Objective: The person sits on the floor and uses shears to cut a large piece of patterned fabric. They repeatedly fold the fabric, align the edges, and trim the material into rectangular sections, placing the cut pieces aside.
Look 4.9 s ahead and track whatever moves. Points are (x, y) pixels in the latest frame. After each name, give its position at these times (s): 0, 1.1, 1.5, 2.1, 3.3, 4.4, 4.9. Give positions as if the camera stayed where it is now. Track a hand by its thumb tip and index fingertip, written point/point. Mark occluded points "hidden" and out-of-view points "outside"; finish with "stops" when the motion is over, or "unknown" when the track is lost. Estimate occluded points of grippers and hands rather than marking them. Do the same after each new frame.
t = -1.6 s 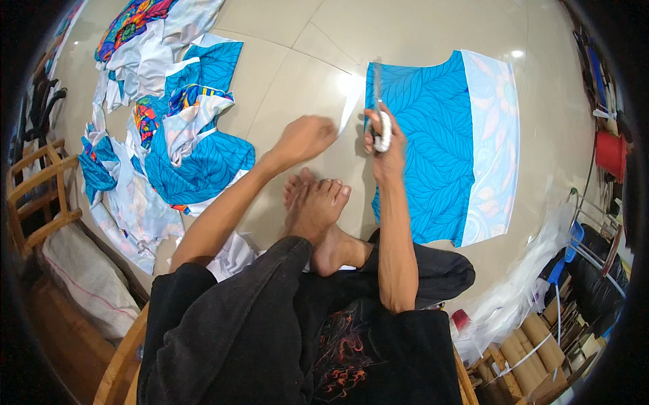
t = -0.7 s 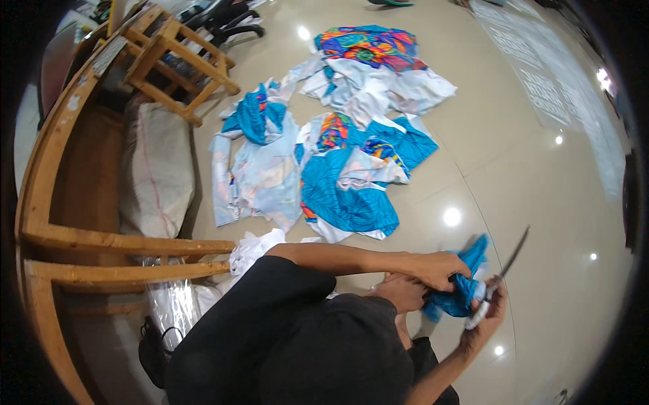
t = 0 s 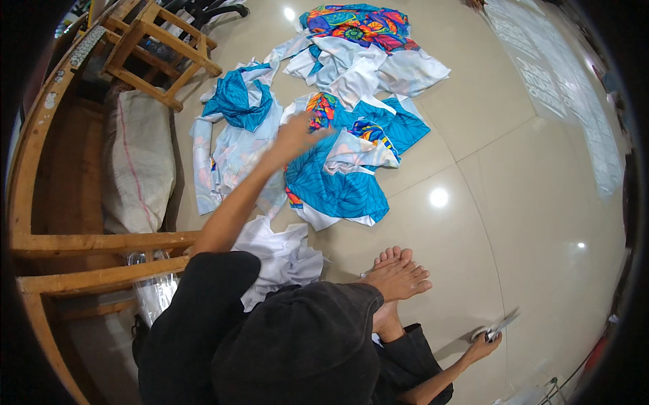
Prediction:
white-handled shears: (494, 330) (471, 356) stops
teal floral fabric panel with white margins: (342, 180) (473, 247) (555, 246) (484, 235) (472, 225) (520, 225) (487, 226)
left hand: (328, 131)/(313, 116) (433, 189)/(430, 189) (557, 116)/(553, 118) (476, 268)/(467, 255) (517, 151)/(528, 143) (404, 94)/(429, 99) (423, 223)/(446, 215)
right hand: (488, 334)/(502, 331) (515, 333)/(514, 323) (524, 380)/(527, 367) (436, 300)/(455, 293) (484, 307)/(491, 301) (520, 355)/(523, 351) (453, 306)/(464, 301)

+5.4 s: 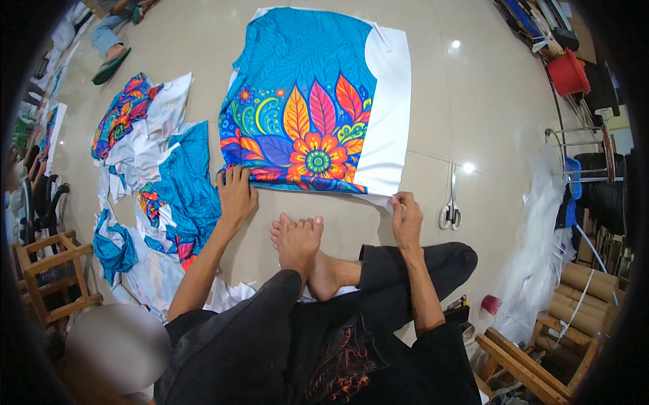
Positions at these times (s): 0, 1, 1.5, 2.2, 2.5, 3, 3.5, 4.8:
teal floral fabric panel with white margins: (312, 106) (300, 129) (285, 31) (304, 86) (304, 102) (292, 125) (299, 116) (301, 118)
left hand: (251, 188)/(249, 172) (153, 69)/(150, 68) (40, 114)/(47, 97) (176, 138)/(169, 136) (152, 170)/(150, 161) (145, 171)/(148, 161) (169, 122)/(172, 119) (348, 246)/(360, 215)
right hand: (395, 200)/(397, 199) (479, 86)/(475, 86) (589, 193)/(585, 168) (427, 171)/(423, 163) (437, 189)/(432, 184) (428, 152)/(426, 152) (412, 115)/(413, 118) (448, 224)/(464, 211)

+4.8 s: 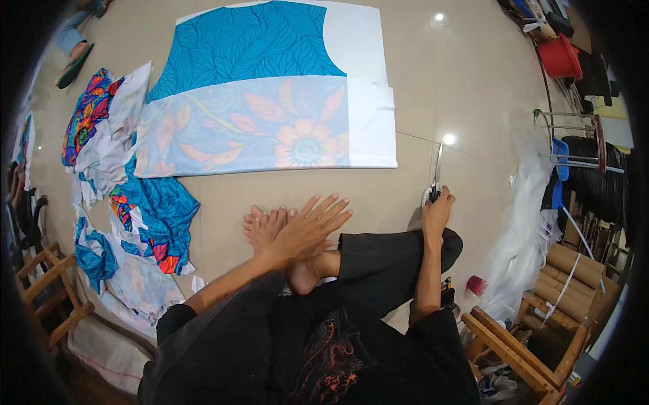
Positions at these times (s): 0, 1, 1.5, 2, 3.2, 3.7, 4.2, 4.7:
white-handled shears: (436, 184) (356, 198) (353, 197) (353, 184) (352, 151) (349, 132) (347, 110) (345, 98)
right hand: (429, 201)/(446, 187) (349, 204)/(354, 186) (344, 204)/(351, 187) (344, 191)/(349, 176) (346, 160)/(349, 148) (344, 144)/(348, 134) (344, 127)/(350, 118) (345, 116)/(349, 106)

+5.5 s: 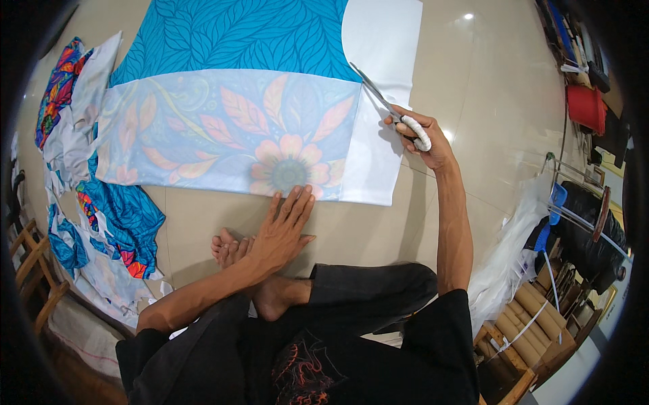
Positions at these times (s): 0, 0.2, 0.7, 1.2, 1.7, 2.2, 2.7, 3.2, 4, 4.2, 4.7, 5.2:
white-handled shears: (396, 113) (393, 113) (382, 106) (370, 109) (359, 94) (349, 77) (342, 59) (343, 43) (347, 20) (345, 17) outside (383, 214)
wide white fabric offcut: (385, 86) (385, 86) (385, 86) (385, 86) (385, 86) (385, 86) (385, 86) (385, 86) (385, 86) (385, 86) (385, 86) (383, 167)
right hand: (398, 124)/(390, 108) (395, 124)/(389, 108) (379, 116)/(378, 101) (365, 123)/(367, 103) (353, 107)/(356, 89) (341, 87)/(345, 72) (339, 62)/(341, 53) (345, 42)/(339, 37) (346, 16)/(338, 19) (351, 12)/(339, 13) outside (385, 221)/(384, 206)

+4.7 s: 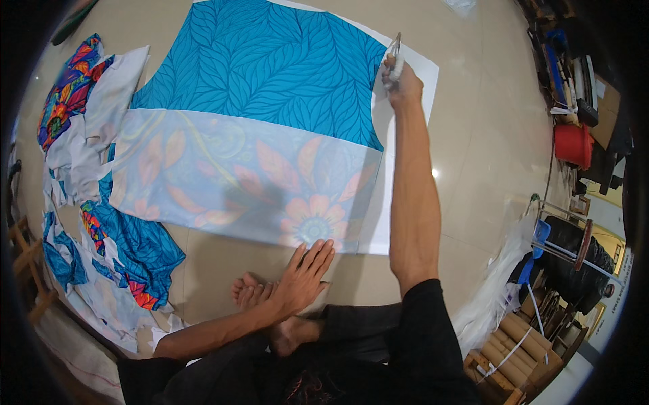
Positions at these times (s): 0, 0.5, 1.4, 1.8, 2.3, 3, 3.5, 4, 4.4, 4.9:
white-handled shears: (394, 63) (389, 260) (319, 239) (455, 190) (429, 233) (436, 251) (321, 308) (327, 289) stops
teal floral fabric panel with white margins: (259, 122) (259, 122) (268, 113) (348, 133) (408, 175) (409, 183) (406, 236) stops
wide white fabric offcut: (385, 147) (386, 240) hidden hidden hidden hidden hidden hidden hidden hidden
left hand: (327, 286)/(330, 252) (330, 286)/(347, 257) (228, 313)/(225, 298) (233, 289)/(237, 266) (303, 213)/(312, 189) (283, 243)/(290, 226) (305, 281)/(307, 255) (308, 276)/(309, 250) stops
right hand: (387, 58)/(385, 58) (391, 267)/(389, 253) (314, 258)/(331, 235) (441, 200)/(458, 188) (413, 243)/(430, 228) (423, 258)/(442, 251) (326, 316)/(326, 294) (324, 301)/(327, 278) (324, 301)/(328, 279) (318, 303)/(325, 280)

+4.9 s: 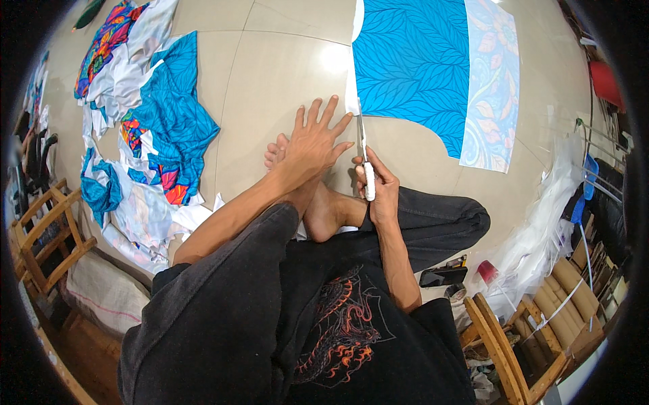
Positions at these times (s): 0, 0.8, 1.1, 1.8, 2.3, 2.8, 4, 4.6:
white-handled shears: (365, 158) (364, 142) (366, 127) (363, 109) (363, 92) (416, 109) (377, 139) (374, 134)
teal floral fabric panel with white margins: (436, 69) (436, 69) (436, 69) (436, 69) (436, 69) (436, 69) (436, 69) (455, 79)
narrow white fabric strip: (351, 91) (351, 91) (351, 91) (351, 91) (351, 91) (227, 169) hidden hidden
left hand: (348, 143)/(350, 115) (346, 142)/(350, 116) (346, 141)/(351, 117) (346, 143)/(353, 117) (346, 143)/(350, 119) (273, 182)/(264, 164) (370, 91)/(366, 99) (384, 88)/(377, 95)
right hand: (359, 169)/(366, 148) (357, 152)/(362, 134) (358, 137)/(365, 119) (356, 117)/(362, 103) (356, 100)/(361, 87) (404, 117)/(418, 99) (377, 144)/(379, 129) (370, 140)/(375, 125)

